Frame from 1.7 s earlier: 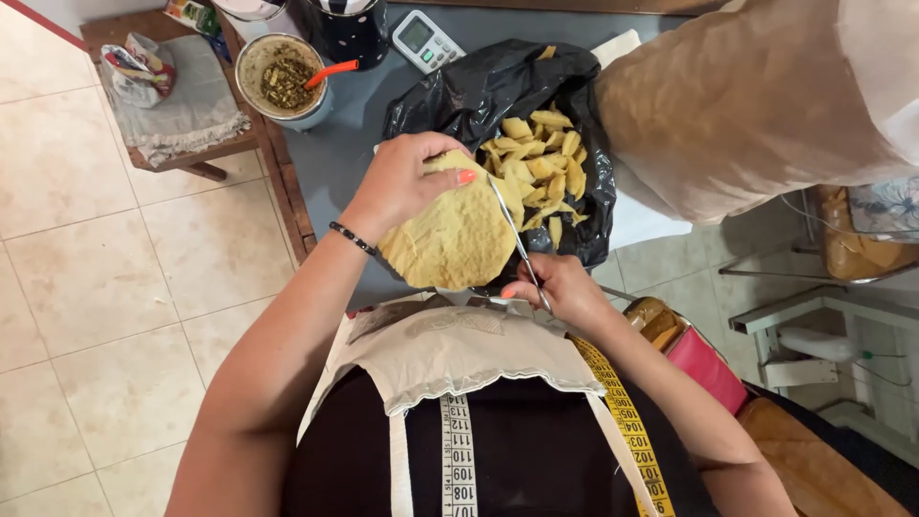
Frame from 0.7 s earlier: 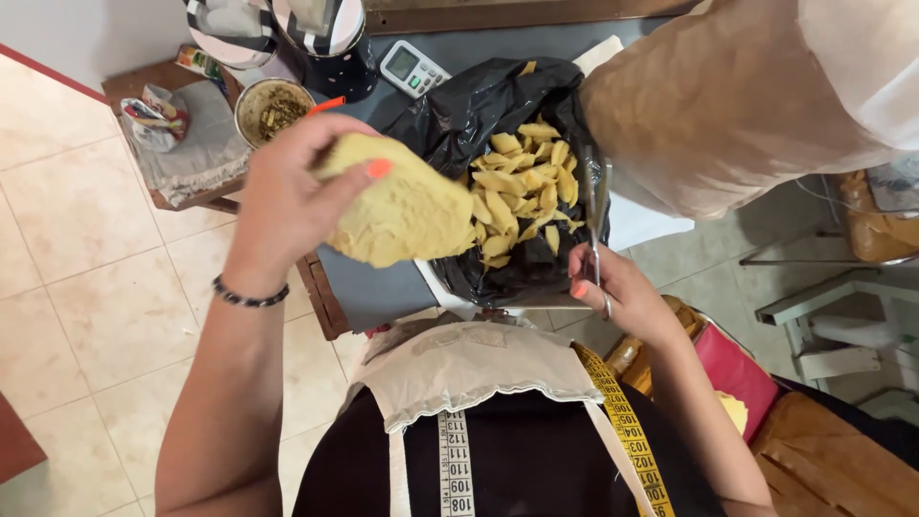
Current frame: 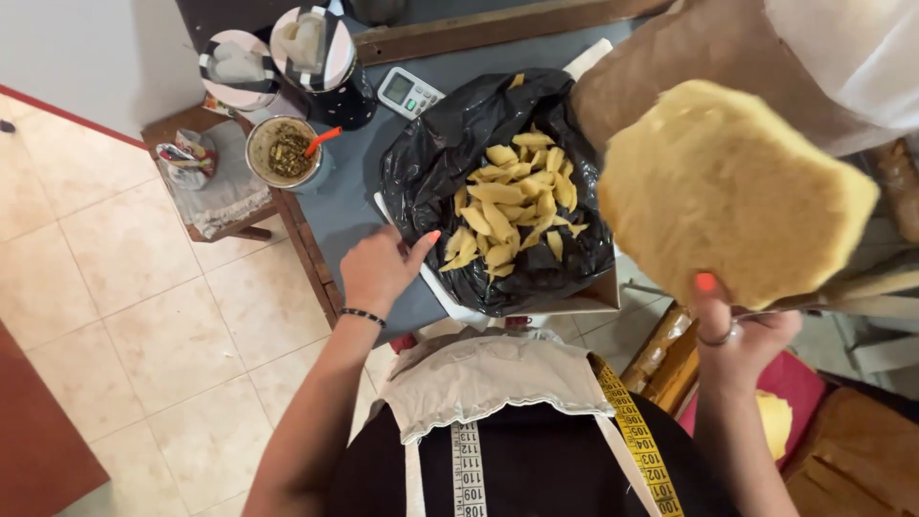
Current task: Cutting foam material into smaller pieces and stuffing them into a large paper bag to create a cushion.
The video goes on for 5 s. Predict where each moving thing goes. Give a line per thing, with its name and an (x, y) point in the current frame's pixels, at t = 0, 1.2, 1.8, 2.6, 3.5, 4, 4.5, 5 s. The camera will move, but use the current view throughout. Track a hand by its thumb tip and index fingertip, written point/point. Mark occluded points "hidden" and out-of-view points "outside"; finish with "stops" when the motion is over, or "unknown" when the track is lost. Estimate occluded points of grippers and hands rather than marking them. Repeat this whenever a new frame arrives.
round yellow foam piece: (732, 194) (618, 199) (729, 214) (541, 205) (431, 245) (425, 240) (428, 234) (417, 235)
metal scissors: (811, 300) (710, 278) (816, 324) (638, 215) (510, 269) stops
left hand: (435, 235)/(397, 259) (438, 238)/(422, 224) (483, 235)/(493, 211) (470, 262)/(439, 172) (420, 280)/(416, 260) (409, 273)/(405, 256) (427, 274)/(419, 254) (412, 274)/(403, 260)
right hand: (706, 276)/(717, 302) (647, 273)/(669, 262) (717, 289)/(731, 312) (561, 256)/(566, 242) (492, 317)/(517, 303) (503, 308)/(525, 310) (492, 314)/(509, 301) (496, 308)/(516, 314)

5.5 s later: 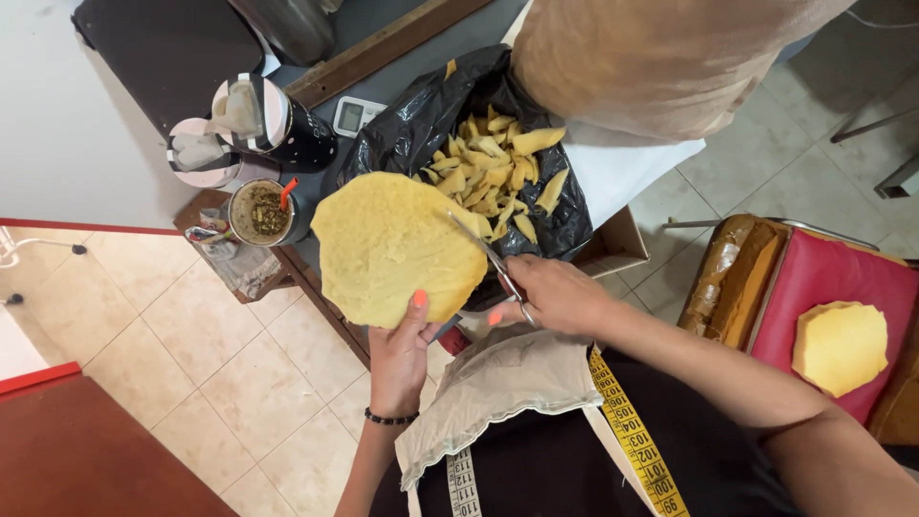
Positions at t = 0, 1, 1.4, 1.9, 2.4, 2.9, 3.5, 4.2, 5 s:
round yellow foam piece: (399, 250) (395, 248) (406, 241) (400, 251) (418, 253) (423, 265) (409, 261) (430, 271) (433, 283)
metal scissors: (497, 261) (492, 274) (498, 265) (507, 280) (495, 262) (502, 274) (498, 254) stops
left hand: (420, 289)/(408, 273) (424, 297)/(412, 283) (442, 283)/(435, 271) (423, 302)/(417, 289) (446, 289)/(434, 272) (440, 304)/(430, 284) (428, 303)/(414, 280) (449, 312)/(439, 284) (449, 320)/(440, 288)
right hand: (486, 315)/(515, 290) (482, 334)/(504, 305) (485, 308)/(509, 312) (506, 338)/(525, 309) (478, 306)/(506, 308) (497, 323)/(512, 299) (495, 297)/(517, 290) (482, 297)/(510, 295) (493, 304)/(520, 288)

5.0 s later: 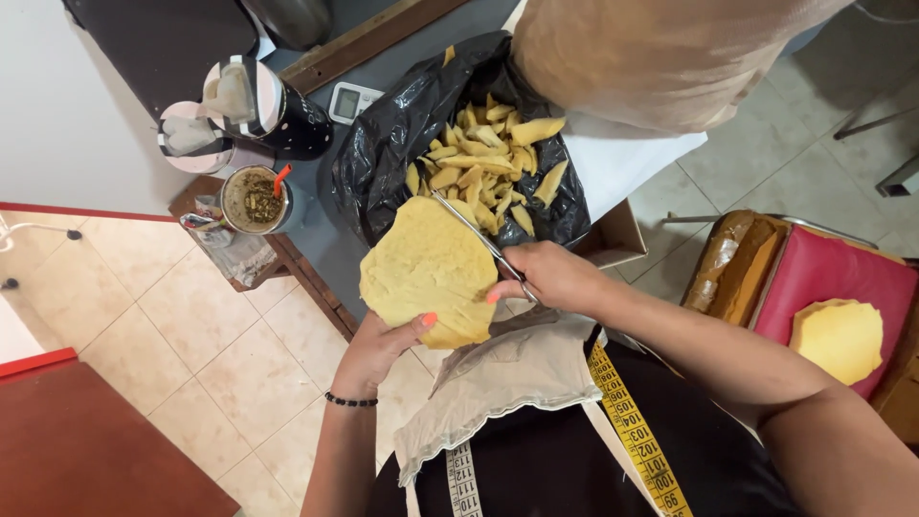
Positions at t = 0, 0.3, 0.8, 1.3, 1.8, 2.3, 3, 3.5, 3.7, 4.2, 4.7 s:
round yellow foam piece: (428, 273) (420, 275) (430, 281) (405, 268) (421, 280) (358, 232) (422, 275) (420, 262) (421, 256) (389, 249) (424, 258)
metal scissors: (492, 250) (495, 245) (492, 249) (494, 245) (497, 247) (513, 215) (507, 222) (503, 266) (505, 262) (506, 234) (501, 248)
left hand: (443, 310)/(435, 278) (427, 312)/(424, 286) (436, 313)/(435, 284) (380, 274)/(359, 253) (401, 269)/(391, 252) (352, 271)/(307, 235) (405, 292)/(379, 256) (399, 278)/(389, 254) (403, 268)/(390, 247) (370, 262)/(356, 235) (416, 261)/(399, 243)
right hand: (488, 295)/(516, 279) (498, 292)/(522, 278) (491, 295)/(519, 270) (497, 295)/(522, 280) (497, 296)/(525, 260) (508, 254)/(517, 249) (481, 280)/(486, 254) (503, 323)/(523, 282) (500, 307)/(524, 298) (515, 289)/(529, 269) (502, 300)/(532, 278)

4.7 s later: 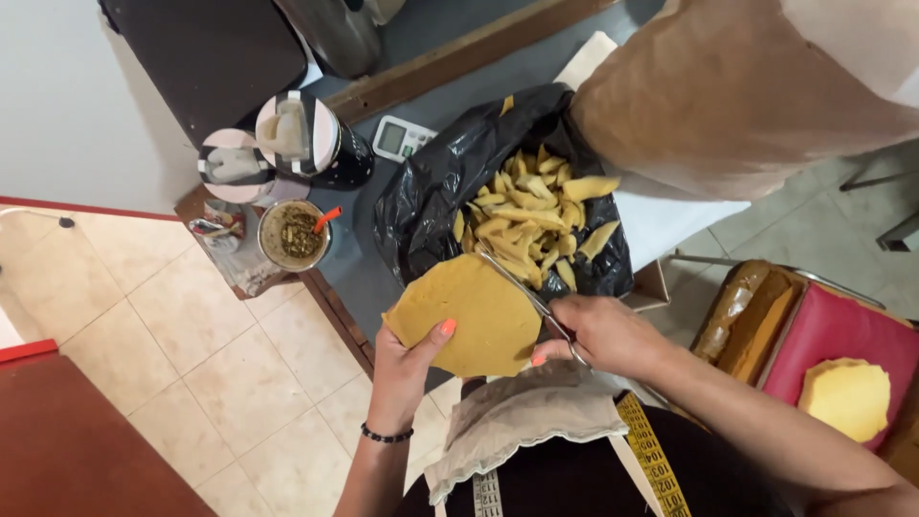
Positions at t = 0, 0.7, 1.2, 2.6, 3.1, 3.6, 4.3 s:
round yellow foam piece: (464, 314) (456, 301) (445, 295) (472, 304) (492, 307) stops
metal scissors: (537, 303) (537, 299) (548, 289) (551, 284) (537, 292) (545, 296) (546, 284)
left hand: (456, 317)/(437, 294) (448, 301)/(432, 285) (437, 294)/(421, 273) (472, 296)/(459, 264) (492, 298)/(482, 260) (491, 303)/(489, 275) (512, 295)/(501, 262)
right hand: (536, 360)/(566, 337) (529, 350)/(554, 322) (548, 343)/(560, 306) (556, 338)/(573, 310) (539, 341)/(566, 313) (564, 362)/(560, 291) (549, 339)/(575, 322)

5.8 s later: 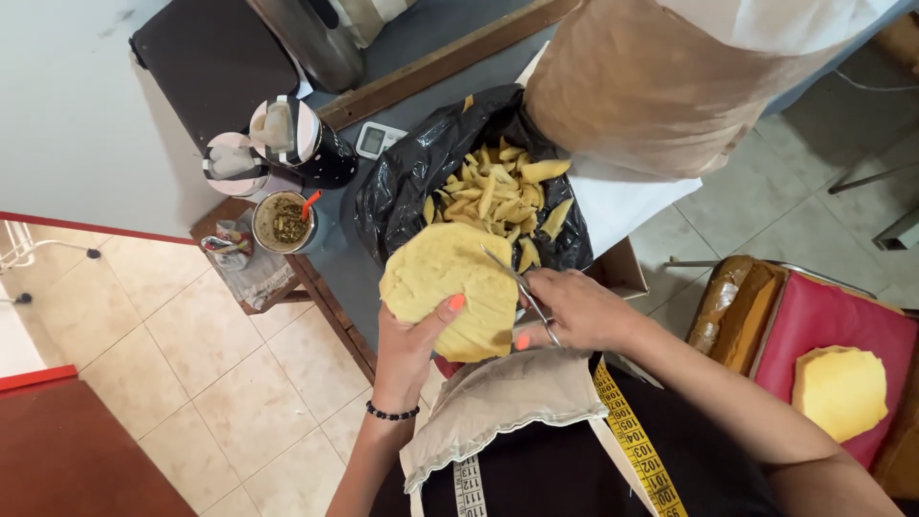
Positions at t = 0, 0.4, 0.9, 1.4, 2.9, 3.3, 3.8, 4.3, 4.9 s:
round yellow foam piece: (451, 289) (431, 278) (430, 285) (432, 267) (470, 277) (488, 285) (488, 287) (466, 265) (487, 275)
metal scissors: (523, 287) (507, 269) (508, 280) (498, 247) (547, 258) (547, 251) (552, 251) (554, 225) (547, 242)
left hand: (470, 299)/(438, 259) (448, 276)/(407, 243) (430, 276)/(409, 245) (432, 255)/(405, 230) (447, 265)/(425, 241) (469, 257)/(448, 242) (486, 259)/(464, 238) (455, 234)/(433, 214) (481, 235)/(470, 220)
right hand: (514, 344)/(529, 306) (498, 316)/(521, 313) (499, 334)/(518, 292) (493, 288)/(520, 274) (558, 316)/(552, 267) (561, 298)/(580, 274) (562, 300)/(566, 266) (568, 275)/(569, 242) (557, 290)/(576, 264)

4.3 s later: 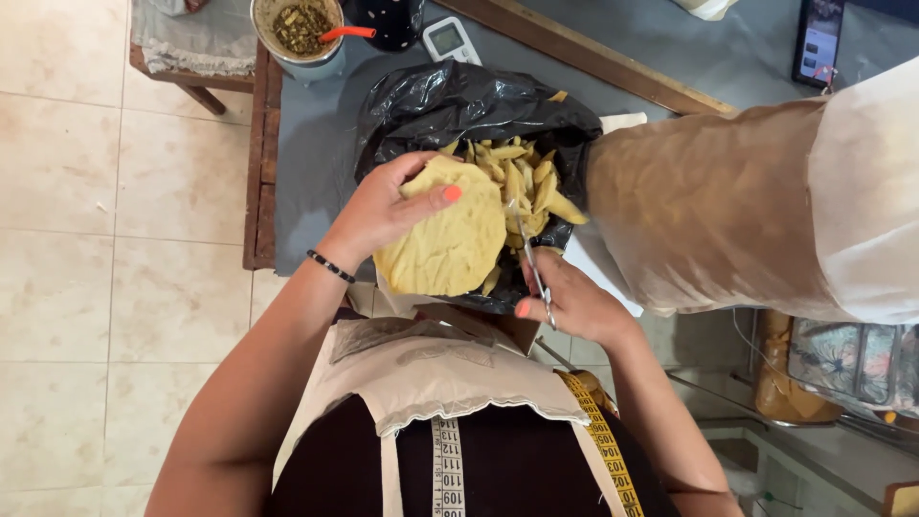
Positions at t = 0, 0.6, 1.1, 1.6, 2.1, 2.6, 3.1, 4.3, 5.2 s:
round yellow foam piece: (442, 227) (449, 251) (447, 242) (452, 256) (458, 273) (443, 233) (454, 186) (446, 231) (442, 216)
metal scissors: (530, 256) (513, 264) (523, 257) (517, 259) (522, 263) (536, 235) (580, 221) (505, 261) (509, 267)
left hand: (461, 193)/(450, 156) (479, 213)/(474, 191) (475, 214)/(472, 194) (489, 223)/(486, 208) (501, 240)/(505, 228) (482, 207)/(480, 183) (465, 201)/(455, 158) (461, 257)/(448, 223) (452, 230)/(433, 198)
right hand: (509, 306)/(525, 278) (488, 309)/(518, 300) (508, 310)/(526, 279) (495, 304)/(523, 285) (496, 320)/(517, 269) (523, 288)/(539, 269) (570, 281)/(542, 263) (478, 328)/(501, 290) (490, 329)/(516, 295)

